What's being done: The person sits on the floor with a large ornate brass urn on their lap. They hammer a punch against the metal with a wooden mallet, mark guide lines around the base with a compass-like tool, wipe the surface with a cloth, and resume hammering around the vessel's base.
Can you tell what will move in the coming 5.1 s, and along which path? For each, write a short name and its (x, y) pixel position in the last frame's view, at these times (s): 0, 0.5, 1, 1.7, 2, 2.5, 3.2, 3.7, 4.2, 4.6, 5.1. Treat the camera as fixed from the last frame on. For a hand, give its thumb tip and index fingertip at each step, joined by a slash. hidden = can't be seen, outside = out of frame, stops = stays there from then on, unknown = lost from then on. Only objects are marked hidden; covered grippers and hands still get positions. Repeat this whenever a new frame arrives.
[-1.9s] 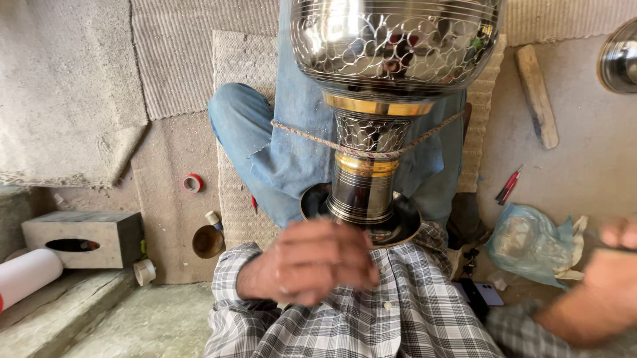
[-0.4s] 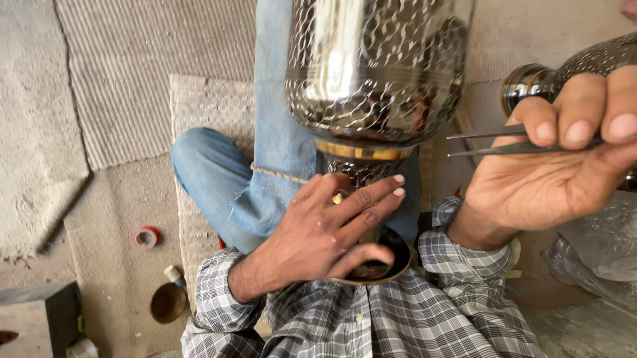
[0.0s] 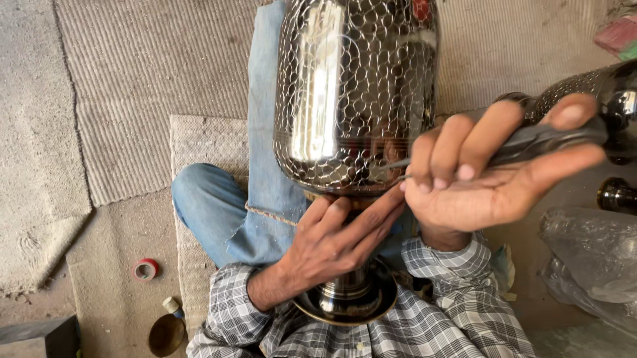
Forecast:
steel divider compass: (513, 147) (495, 151) (520, 145) (500, 145) (497, 154) (495, 157) (496, 161) (496, 165) (473, 173) (472, 176) (483, 169)
left hand: (377, 219)/(396, 200) (371, 222)/(379, 215) (367, 220)/(381, 215) (366, 221)/(377, 216) (367, 219)/(376, 217) (369, 218)/(375, 218) (368, 219)/(375, 216) (367, 219)/(377, 217) (369, 216)/(376, 215) (370, 220)/(376, 216) (357, 164)/(377, 147)
right hand: (593, 166)/(555, 126) (593, 160)/(513, 148) (619, 142)/(556, 129) (591, 169)/(546, 115) (588, 187)/(540, 131) (587, 195)/(538, 133) (587, 204)/(542, 144) (591, 212)/(543, 151) (572, 217)/(491, 163) (574, 214)/(470, 171) (585, 187)/(458, 157)

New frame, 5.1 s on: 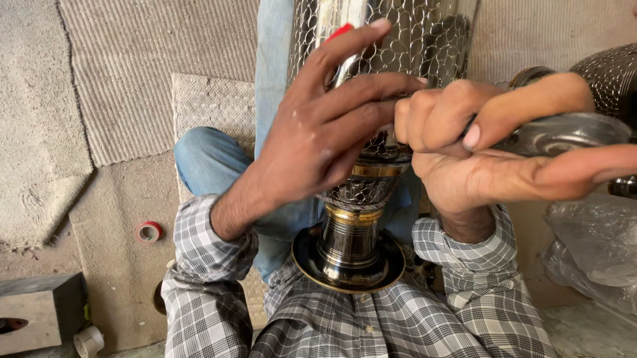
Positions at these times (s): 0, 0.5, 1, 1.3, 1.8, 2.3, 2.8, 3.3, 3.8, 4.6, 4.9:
large ornate engraved brass urn: (378, 70) (374, 111) (373, 109) (372, 108) (367, 114) (366, 104) (366, 124) (368, 130) (367, 135) (376, 145) (375, 145)
steel divider compass: (518, 137) (526, 73) (516, 78) (511, 76) (472, 69) (512, 85) (504, 102) (458, 234) (428, 242) (426, 255) (425, 255)
left hand: (376, 129)/(399, 110) (363, 87)/(379, 77) (387, 132)/(394, 115) (381, 135)/(397, 119) (371, 96)/(385, 87) (357, 207)/(373, 199) (375, 300)/(390, 261) (377, 300)/(376, 273) (387, 298)/(385, 273) (356, 284)/(362, 211) (353, 286)/(363, 211)
right hand: (636, 160)/(490, 124) (610, 73)/(495, 96) (612, 65)/(481, 99) (594, 65)/(473, 100) (543, 71)/(439, 92) (616, 80)/(492, 94) (607, 99)/(508, 95) (476, 230)/(483, 222) (431, 255)/(435, 230) (417, 268)/(408, 269) (416, 267)/(409, 269)

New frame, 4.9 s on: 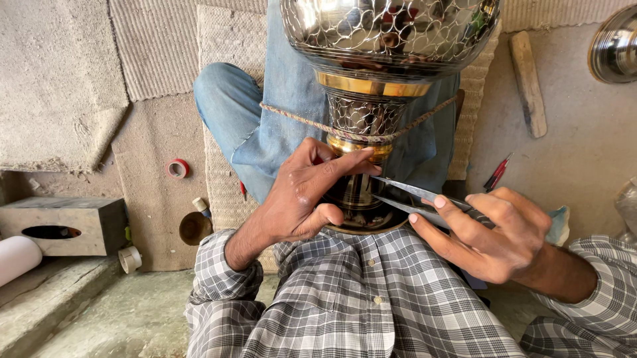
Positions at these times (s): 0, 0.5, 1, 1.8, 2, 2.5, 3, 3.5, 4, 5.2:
steel divider compass: (436, 207) (437, 206) (436, 208) (435, 204) (434, 205) (435, 210) (431, 206) (431, 194) (429, 200) hidden
left hand: (337, 220)/(366, 146) (338, 220)/(366, 146) (336, 219)/(366, 145) outside/(414, 350) (341, 341)/(383, 301) (371, 191)/(391, 153) (371, 182)/(396, 156) (374, 190)/(400, 171) (373, 196)/(396, 185) (368, 179)/(376, 174)
right hand: (423, 220)/(414, 219) (428, 216)/(415, 218) (426, 217)/(415, 218) (434, 217)/(416, 216) (432, 216)/(415, 216) (426, 221)/(416, 221) (426, 218)/(415, 218) (458, 209)/(438, 197) (453, 214)/(428, 204) (400, 216)/(383, 196)

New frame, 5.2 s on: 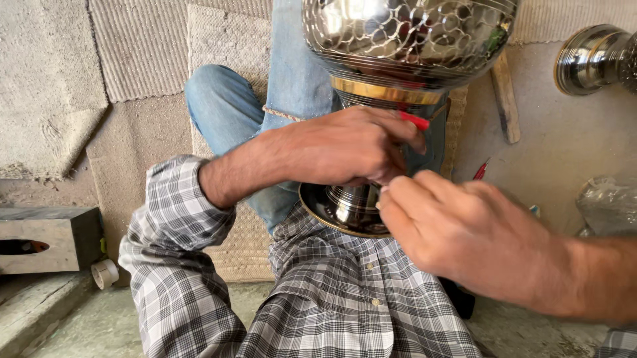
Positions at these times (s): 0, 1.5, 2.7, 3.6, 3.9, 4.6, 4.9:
steel divider compass: hidden (441, 197) (439, 213) (433, 212) (429, 217) stops
left hand: (381, 184)/(388, 179) (386, 200)/(397, 183) (322, 240)/(316, 223) (334, 225)/(378, 154) stops
right hand: (419, 220)/(403, 200) (451, 223)/(444, 206) (435, 235)/(433, 223) (442, 240)/(427, 221) (443, 244)/(425, 226) stops

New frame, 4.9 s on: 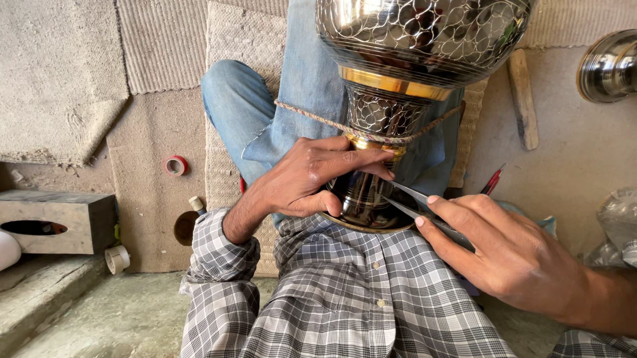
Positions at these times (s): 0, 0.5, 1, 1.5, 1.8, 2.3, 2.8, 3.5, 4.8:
large ornate engraved brass urn: (410, 62) (409, 61) (408, 59) (410, 59) (411, 51) (413, 49) (414, 48) (413, 51) (407, 57)
steel divider compass: (434, 216) (427, 202) (426, 204) (404, 217) (393, 209) (374, 195) (371, 197) (416, 195) (443, 205)
left hand: (336, 212)/(386, 146) (377, 197)/(399, 163) (384, 210)/(393, 197) (379, 213)/(395, 197) (387, 190)/(400, 192) (375, 202)/(374, 192) (370, 209)/(367, 186) (396, 196)/(407, 175) (344, 239)/(344, 218)
right hand: (450, 248)/(428, 220) (461, 236)/(443, 216) (455, 188)/(428, 215) (427, 236)/(406, 225) (417, 230)/(413, 220) (378, 214)/(393, 207) (374, 219)/(383, 204) (452, 218)/(438, 205) (454, 233)/(437, 210)

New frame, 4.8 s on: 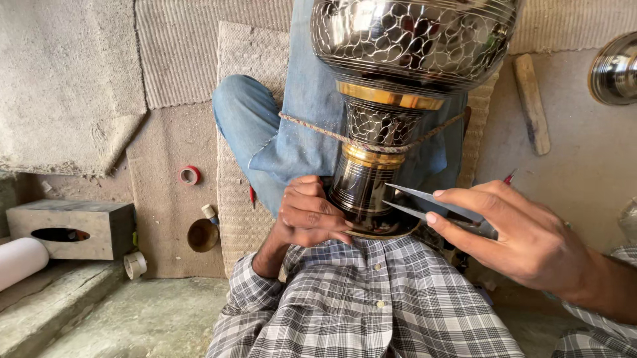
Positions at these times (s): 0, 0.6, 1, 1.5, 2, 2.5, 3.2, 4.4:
steel divider compass: (442, 211) (434, 215) (433, 216) (432, 216) (431, 216) (429, 212) (422, 224) (386, 209)
left hand: (347, 245)/(346, 224) (345, 238)/(385, 155) (341, 236)/(385, 156) (342, 236)/(384, 151) (343, 232)/(381, 147) (379, 205)/(399, 191) (378, 216)/(383, 203) (395, 202)/(387, 192)
right hand: (453, 238)/(436, 215) (454, 239)/(431, 219) (449, 237)/(429, 223) (449, 236)/(427, 222) (452, 238)/(431, 220) (461, 210)/(427, 211) (443, 211)/(415, 226) (405, 243)/(391, 217)

